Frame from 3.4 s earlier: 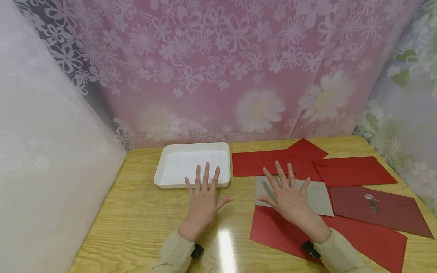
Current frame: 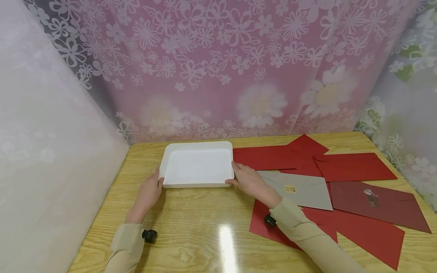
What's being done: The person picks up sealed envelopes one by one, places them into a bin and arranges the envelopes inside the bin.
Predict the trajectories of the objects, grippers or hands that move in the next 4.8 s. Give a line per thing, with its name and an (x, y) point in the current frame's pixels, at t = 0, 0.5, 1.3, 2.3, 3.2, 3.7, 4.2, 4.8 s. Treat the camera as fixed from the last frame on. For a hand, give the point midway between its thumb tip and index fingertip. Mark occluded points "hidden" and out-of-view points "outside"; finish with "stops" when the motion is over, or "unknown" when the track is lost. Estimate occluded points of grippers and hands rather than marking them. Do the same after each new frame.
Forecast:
white plastic tray: (197, 165) (198, 167) (199, 172) (202, 181) (208, 185) (213, 186) stops
left hand: (166, 173) (165, 175) (165, 181) (166, 190) (172, 196) (177, 197) (181, 195) (193, 207)
right hand: (234, 171) (235, 174) (237, 180) (242, 191) (251, 197) (256, 197) unknown

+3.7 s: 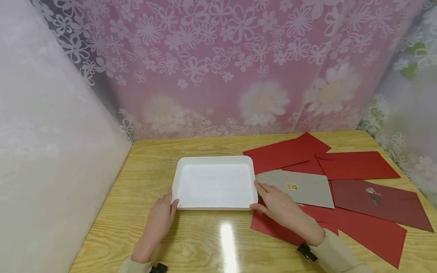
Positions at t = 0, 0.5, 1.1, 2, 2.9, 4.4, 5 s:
gray envelope with gold emblem: (296, 188) (296, 188) (296, 188) (296, 188) (295, 187) (306, 184) (271, 158)
left hand: (179, 194) (183, 191) (195, 203) stops

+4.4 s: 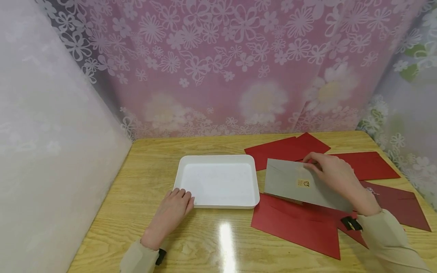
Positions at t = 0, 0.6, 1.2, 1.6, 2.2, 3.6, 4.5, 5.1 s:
gray envelope with gold emblem: (306, 184) (272, 157) (225, 164) (222, 183) (219, 188) stops
right hand: (307, 166) (286, 142) (239, 150) (230, 167) (231, 175) (298, 195) (302, 219) (305, 203)

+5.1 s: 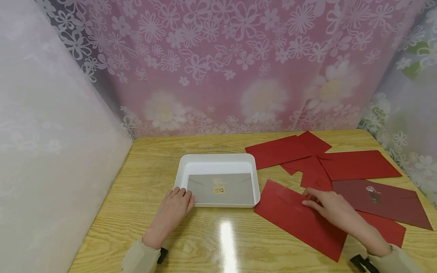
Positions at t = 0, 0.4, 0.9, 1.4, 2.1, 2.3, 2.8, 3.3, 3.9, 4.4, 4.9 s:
red envelope: (302, 218) (305, 198) (301, 179) (276, 167) (223, 168) (219, 176) (220, 186) stops
right hand: (305, 202) (311, 186) (310, 167) (284, 156) (233, 158) (226, 164) (226, 172) (232, 177) (257, 170) (311, 150) (338, 170)

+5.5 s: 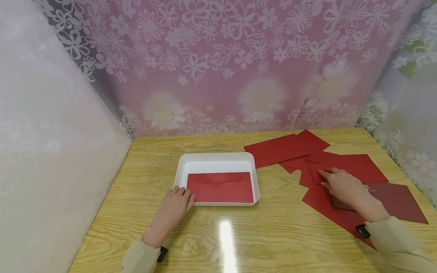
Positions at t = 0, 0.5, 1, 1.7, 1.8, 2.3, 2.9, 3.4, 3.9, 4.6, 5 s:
red envelope: (346, 169) (337, 179) (335, 182) (336, 183) (336, 183) (336, 184) (335, 185) (329, 184) (322, 181) (282, 167) (249, 162)
right hand: (325, 179) (311, 186) (316, 177) (338, 179) (338, 179) (338, 180) (340, 181) (335, 172) (329, 165) (292, 151) (263, 147)

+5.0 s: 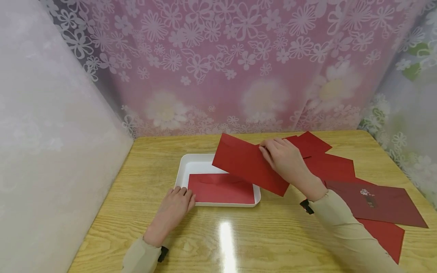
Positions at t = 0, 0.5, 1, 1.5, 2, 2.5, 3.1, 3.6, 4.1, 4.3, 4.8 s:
red envelope: (251, 163) (227, 166) (221, 186) stops
maroon envelope with flower design: (374, 203) (374, 203) (374, 203) (374, 203) (374, 203) (374, 203) (374, 203) (373, 204) (367, 206) (366, 206) (362, 203)
right hand: (264, 148) (238, 152) (231, 170) (240, 172) (265, 159) (304, 161) (349, 187) (368, 196) (365, 198) (363, 198) (355, 187)

